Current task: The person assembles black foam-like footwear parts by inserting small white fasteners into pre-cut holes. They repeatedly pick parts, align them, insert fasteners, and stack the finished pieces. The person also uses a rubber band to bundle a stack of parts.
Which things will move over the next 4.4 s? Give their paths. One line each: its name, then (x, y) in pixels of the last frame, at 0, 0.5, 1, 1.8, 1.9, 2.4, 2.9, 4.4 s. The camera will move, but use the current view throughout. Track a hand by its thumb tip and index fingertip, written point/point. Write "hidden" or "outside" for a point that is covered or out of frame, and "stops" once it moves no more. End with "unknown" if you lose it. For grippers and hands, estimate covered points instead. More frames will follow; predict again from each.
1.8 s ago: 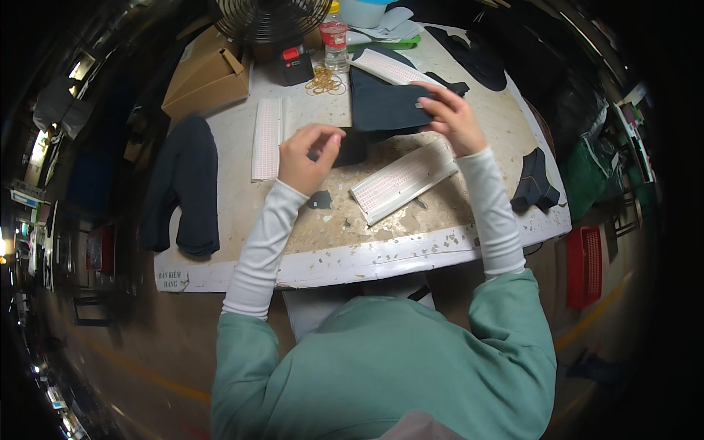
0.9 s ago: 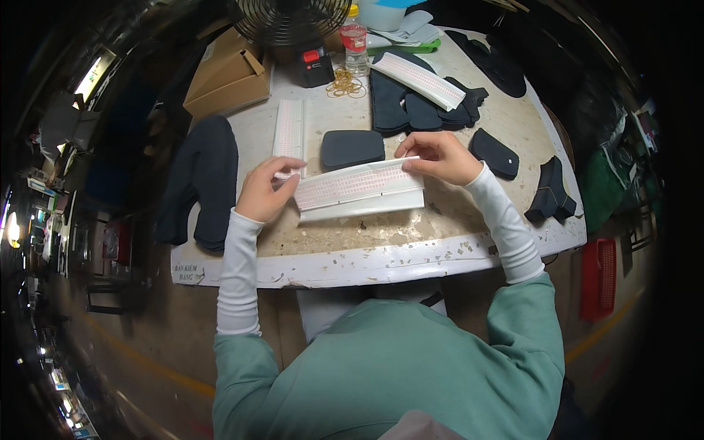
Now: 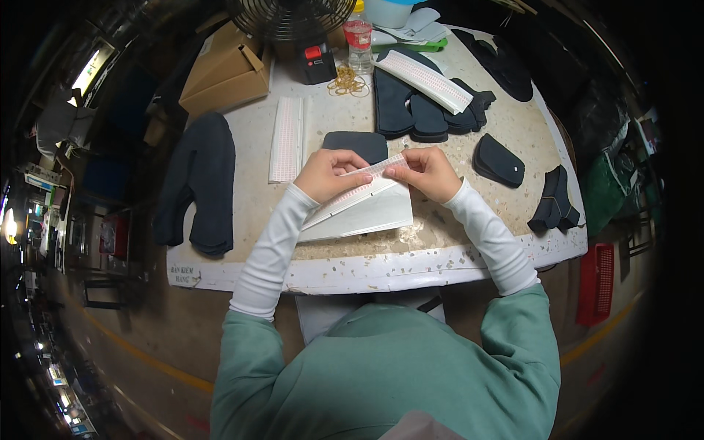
left hand: (369, 179)/(367, 173) (365, 176)/(363, 178) (366, 177)/(364, 179) (371, 183)/(368, 183) (371, 185)/(369, 184) (374, 188)/(372, 187) (363, 160)/(360, 138) (361, 159)/(359, 132)
right hand: (388, 174)/(389, 172) (402, 161)/(401, 152) (401, 164)/(396, 152) (398, 172)/(390, 127) (397, 173)/(387, 130) (392, 179)/(384, 133) (392, 143)/(384, 122) (391, 141)/(387, 135)

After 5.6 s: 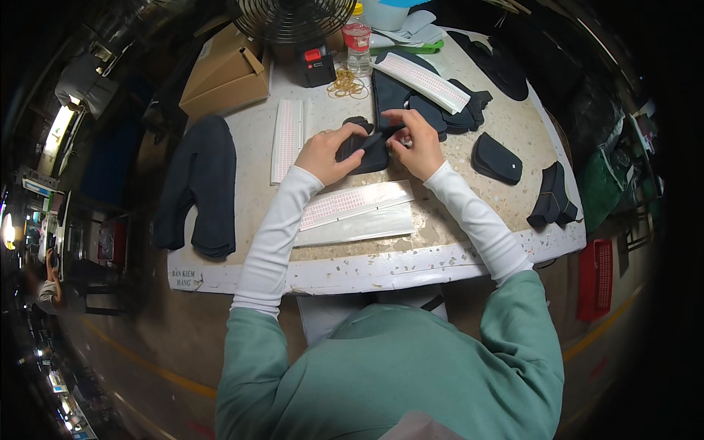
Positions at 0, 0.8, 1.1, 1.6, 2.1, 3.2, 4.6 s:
small stack of black foam pieces: (363, 147) (364, 146) (363, 145) (363, 145) (363, 146) (361, 149) (496, 153)
white sticker sheet with red print: (355, 202) (355, 202) (355, 202) (355, 202) (355, 202) (355, 202) (370, 193)
left hand: (361, 155)/(361, 133) (363, 159)/(367, 141) (366, 164)/(364, 141) (362, 163)/(364, 145) (364, 167)/(365, 147) (359, 163)/(360, 120) (372, 185)/(366, 179)
right hand: (392, 142)/(384, 117) (384, 150)/(376, 118) (393, 140)/(381, 105) (392, 143)/(371, 101) (389, 140)/(373, 110) (382, 128)/(370, 125) (493, 162)/(496, 118)

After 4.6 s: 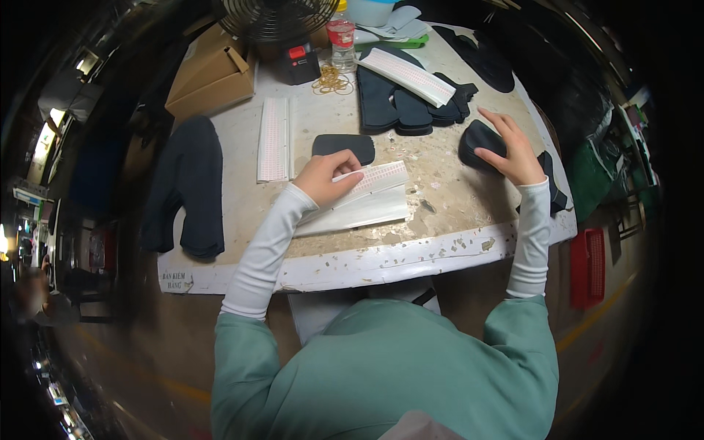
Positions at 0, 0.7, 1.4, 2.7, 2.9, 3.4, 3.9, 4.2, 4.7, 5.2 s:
small stack of black foam pieces: (343, 148) (343, 148) (343, 148) (346, 152) (349, 163) stops
white sticker sheet with red print: (356, 188) (345, 195) (343, 199) (400, 76) (407, 78) stops
glossy white backing sheets: (356, 212) (356, 212) (356, 212) (399, 84) (404, 85) hidden hidden hidden hidden hidden
left hand: (359, 180)/(352, 174) (356, 177)/(352, 180) (359, 178)/(350, 184) (345, 170)/(344, 130) (350, 183)/(347, 137) (350, 172)/(352, 144) (352, 172)/(352, 147) (352, 173)/(353, 147) (351, 175)/(355, 149) (354, 176)/(355, 143)
right hand: (480, 153)/(481, 109) (381, 169)/(382, 161) (373, 176)/(365, 163) (433, 85)/(432, 73) (380, 143)/(382, 138) (375, 148)/(377, 146) (376, 152)/(374, 145) (371, 159)/(366, 150) (369, 160)/(368, 148) (375, 139)/(376, 136)

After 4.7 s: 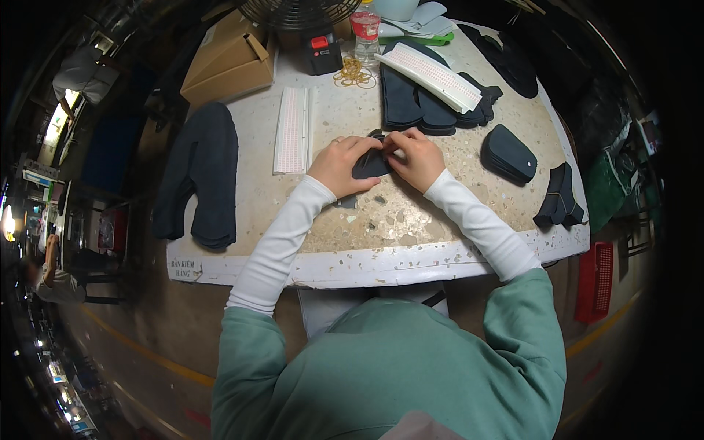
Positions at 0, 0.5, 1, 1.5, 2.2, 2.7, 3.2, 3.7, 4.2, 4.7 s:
stack of black foam pieces: (507, 156) (507, 156) (507, 156) (507, 156) (508, 171) (412, 183) (416, 182) (404, 145) (332, 117) (340, 135)
small stack of black foam pieces: (370, 161) (373, 160) (370, 161) (514, 149) hidden hidden hidden hidden hidden hidden
left hand: (370, 172)/(375, 146) (373, 173)/(376, 139) (357, 143)/(357, 122) (348, 139)/(353, 137) (352, 142)/(357, 138) (405, 208)/(396, 146) (402, 204)/(386, 153) (387, 171)/(368, 136) (326, 141)/(338, 116) (328, 140)/(345, 123)
right hand: (390, 157)/(389, 145) (396, 136)/(398, 133) (386, 148)/(384, 133) (531, 152)/(533, 139) (496, 176)/(498, 149) (416, 201)/(411, 156) (463, 158)/(441, 129) (392, 167)/(406, 118) (337, 144)/(340, 108) (344, 135)/(352, 116)

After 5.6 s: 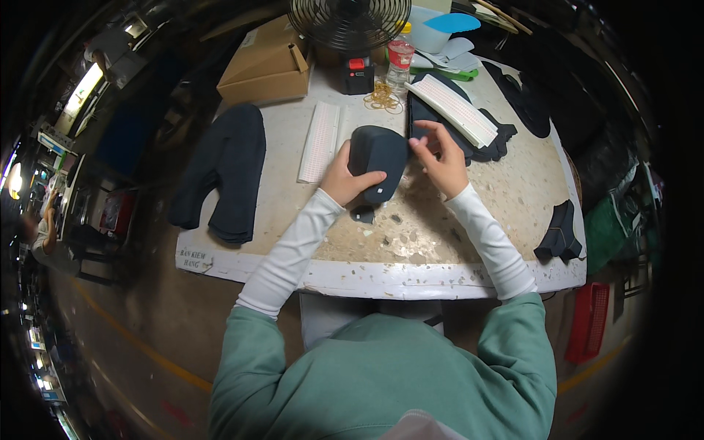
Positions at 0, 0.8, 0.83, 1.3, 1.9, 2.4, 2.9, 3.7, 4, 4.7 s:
stack of black foam pieces: (377, 164) (400, 184) (400, 184) (391, 178) (318, 126) (321, 123) (344, 135) (352, 137) (332, 131) (329, 130)
yellow rubber band: hidden hidden hidden hidden hidden (375, 98) (378, 139) (353, 131) (334, 121) (330, 119)
left hand: (384, 175)/(370, 143) (389, 207)/(383, 165) (388, 208)/(383, 166) (385, 199)/(372, 161) (315, 124)/(323, 122) (307, 125)/(332, 121) (321, 139)/(358, 131) (343, 140)/(359, 138) (320, 127)/(349, 128) (306, 130)/(343, 126)
right hand: (413, 141)/(415, 128) (437, 163)/(411, 154) (434, 160)/(410, 152) (397, 109)/(396, 108) (374, 108)/(376, 101) (375, 88)/(373, 89) (386, 120)/(357, 117) (391, 110)/(392, 105) (394, 110)/(394, 105) (390, 86)/(383, 76)

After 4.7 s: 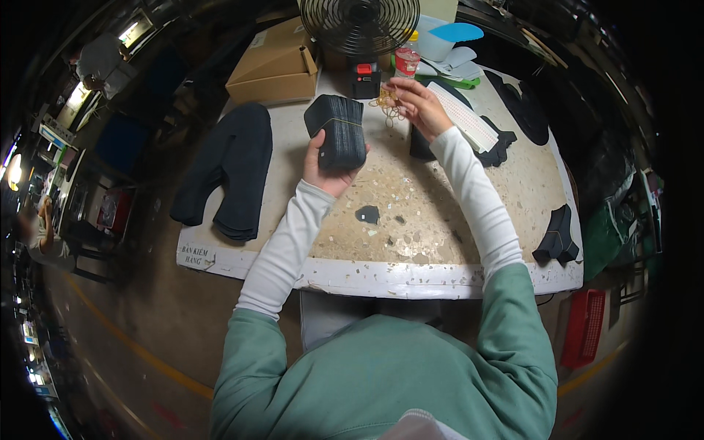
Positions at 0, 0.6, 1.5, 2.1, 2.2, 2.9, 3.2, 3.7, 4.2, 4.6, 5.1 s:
stack of black foam pieces: (337, 132) (337, 132) (331, 131) (339, 133) (337, 133) (335, 133) (354, 142) (359, 148) (399, 202) (344, 135) (392, 208)
yellow rubber band: (338, 121) (338, 121) (332, 118) (342, 123) (341, 122) (336, 120) (356, 135) (362, 140) (401, 200) (345, 129) (389, 212)
yellow rubber band: (387, 97) (387, 93) (386, 93) (373, 127) (372, 129) (399, 93) (383, 147) (408, 139) (421, 169) (425, 138) (392, 209)
left hand: (314, 131)/(350, 129) (313, 130)/(349, 130) (311, 130)/(347, 126) (325, 132)/(354, 129) (324, 132)/(355, 128) (321, 132)/(349, 126) (344, 140)/(371, 139) (352, 147)/(374, 148) (402, 207)/(405, 183) (343, 136)/(358, 134) (386, 211)/(401, 195)
right hand: (396, 92)/(390, 82) (384, 86)/(376, 81) (393, 79)/(385, 72) (375, 115)/(367, 120) (374, 120)/(365, 120) (403, 91)/(403, 88) (381, 131)/(373, 147) (439, 135)/(427, 121) (418, 195)/(384, 149) (511, 123)/(458, 106) (422, 206)/(396, 167)

